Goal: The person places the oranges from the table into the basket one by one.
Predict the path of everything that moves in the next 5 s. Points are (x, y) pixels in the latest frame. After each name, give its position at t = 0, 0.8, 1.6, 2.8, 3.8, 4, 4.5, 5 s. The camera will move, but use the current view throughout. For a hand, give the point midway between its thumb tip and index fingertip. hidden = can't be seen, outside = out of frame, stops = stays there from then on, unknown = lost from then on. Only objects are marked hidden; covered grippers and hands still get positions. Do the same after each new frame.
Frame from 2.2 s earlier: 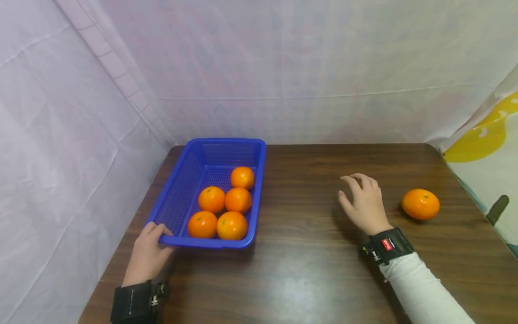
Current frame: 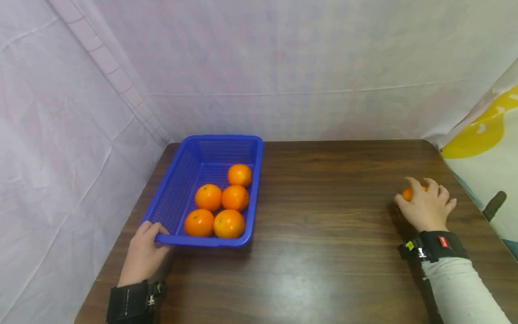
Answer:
orange: (418, 200) (416, 199) (412, 193) (358, 179) (324, 173) (317, 171) (289, 165) (264, 163)
right hand: (399, 186) (398, 192) (393, 188) (342, 175) (309, 170) (301, 170) (274, 164) (251, 164)

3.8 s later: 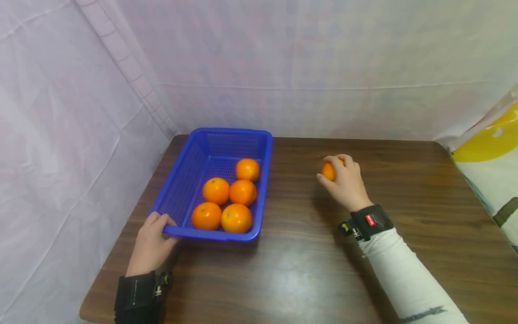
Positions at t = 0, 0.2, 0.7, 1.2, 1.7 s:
orange: (335, 171) (328, 169) (300, 162) (275, 159) (253, 147)
right hand: (319, 168) (311, 167) (284, 161) (260, 159) (239, 149)

